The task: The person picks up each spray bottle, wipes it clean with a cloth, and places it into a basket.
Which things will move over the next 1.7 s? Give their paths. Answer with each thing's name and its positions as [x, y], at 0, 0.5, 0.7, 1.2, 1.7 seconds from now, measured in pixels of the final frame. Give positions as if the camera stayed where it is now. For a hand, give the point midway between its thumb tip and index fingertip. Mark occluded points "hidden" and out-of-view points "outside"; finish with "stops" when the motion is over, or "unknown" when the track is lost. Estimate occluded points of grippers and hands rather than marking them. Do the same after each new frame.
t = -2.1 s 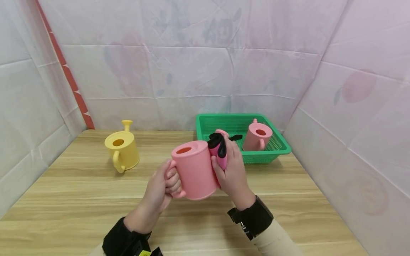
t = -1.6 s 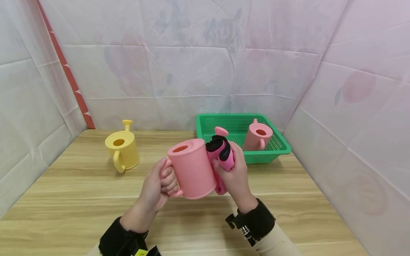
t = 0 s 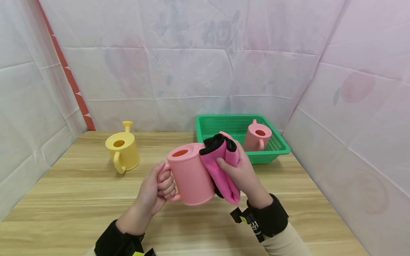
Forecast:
pink and black cloth: [220, 165] [219, 158] [217, 161] [216, 161] [227, 154]
right hand: [225, 148] [223, 149] [219, 156] [219, 157] [235, 146]

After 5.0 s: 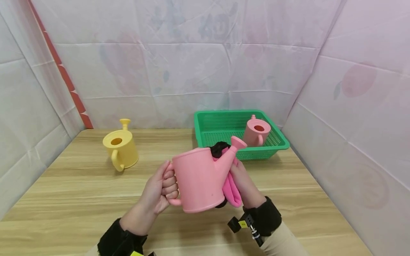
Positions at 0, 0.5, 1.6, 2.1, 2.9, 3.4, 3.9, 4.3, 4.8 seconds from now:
large pink watering can: [199, 180] [199, 183] [198, 184] [196, 180] [197, 182] [194, 179] [198, 184] [193, 177] [183, 171]
pink and black cloth: [231, 186] [236, 179] [234, 181] [229, 187] [232, 185] [231, 183] [233, 187] [227, 190] [234, 169]
left hand: [171, 172] [172, 174] [171, 174] [169, 173] [170, 174] [168, 173] [172, 175] [164, 172] [156, 169]
right hand: [229, 157] [236, 154] [233, 155] [225, 162] [229, 160] [229, 159] [232, 160] [223, 168] [249, 153]

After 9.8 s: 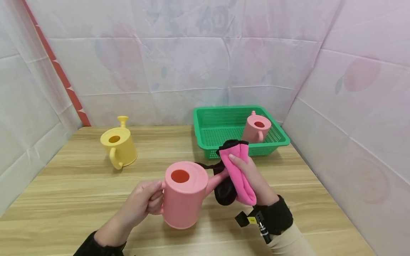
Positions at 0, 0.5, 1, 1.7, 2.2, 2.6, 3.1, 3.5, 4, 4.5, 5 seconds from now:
large pink watering can: [184, 194] [184, 198] [180, 176] [202, 160] [181, 179] [181, 173] [193, 157] [183, 177] [169, 172] [176, 176] [179, 175]
pink and black cloth: [235, 173] [244, 176] [222, 179] [186, 184] [196, 161] [202, 163] [181, 175] [201, 159] [192, 176] [197, 167] [211, 168]
left hand: [160, 193] [154, 189] [153, 181] [188, 194] [187, 199] [176, 190] [182, 189] [182, 200] [177, 194] [182, 200] [176, 199]
right hand: [235, 157] [239, 167] unknown

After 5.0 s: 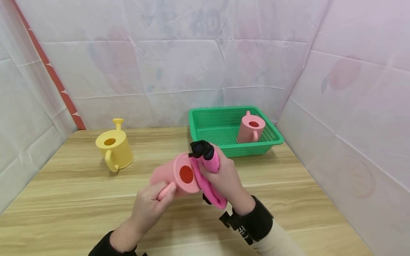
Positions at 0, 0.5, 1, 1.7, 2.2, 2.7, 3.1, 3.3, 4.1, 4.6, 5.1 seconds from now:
large pink watering can: [176, 175] [163, 173] [171, 176] [173, 175] [164, 153] [172, 169] [175, 168] [162, 156] [173, 166] [175, 164] [164, 158]
pink and black cloth: [207, 168] [185, 186] [197, 163] [193, 161] [174, 175] [196, 157] [201, 156] [185, 162] [197, 156] [201, 155] [186, 166]
left hand: [173, 199] [175, 196] [177, 207] [183, 203] [188, 189] [182, 196] [184, 195] [187, 189] [187, 191] [184, 192] [190, 190]
right hand: [206, 157] [185, 176] [197, 154] [192, 159] [177, 176] [196, 144] [201, 147] [186, 156] [196, 149] [201, 148] [190, 158]

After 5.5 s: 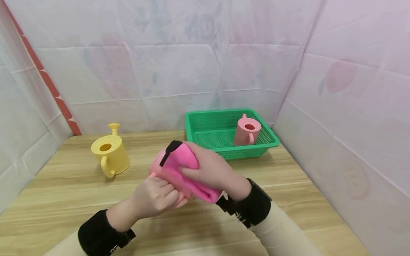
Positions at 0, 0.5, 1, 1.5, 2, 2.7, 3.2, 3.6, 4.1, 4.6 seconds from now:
large pink watering can: [158, 165] [170, 171] [156, 168] [219, 175] [152, 174] [155, 166] [216, 175] [152, 166] [153, 166] [169, 183]
pink and black cloth: [184, 168] [193, 164] [175, 172] [166, 173] [170, 174] [172, 175] [165, 171] [172, 178] [176, 181] [193, 170]
left hand: [183, 200] [182, 200] [187, 200] [195, 211] [186, 204] [184, 201] [187, 206] [177, 200] [176, 201] [181, 209]
right hand: [186, 159] [193, 157] [180, 167] [171, 170] [175, 171] [177, 171] [170, 167] [175, 176] [178, 174] [189, 165]

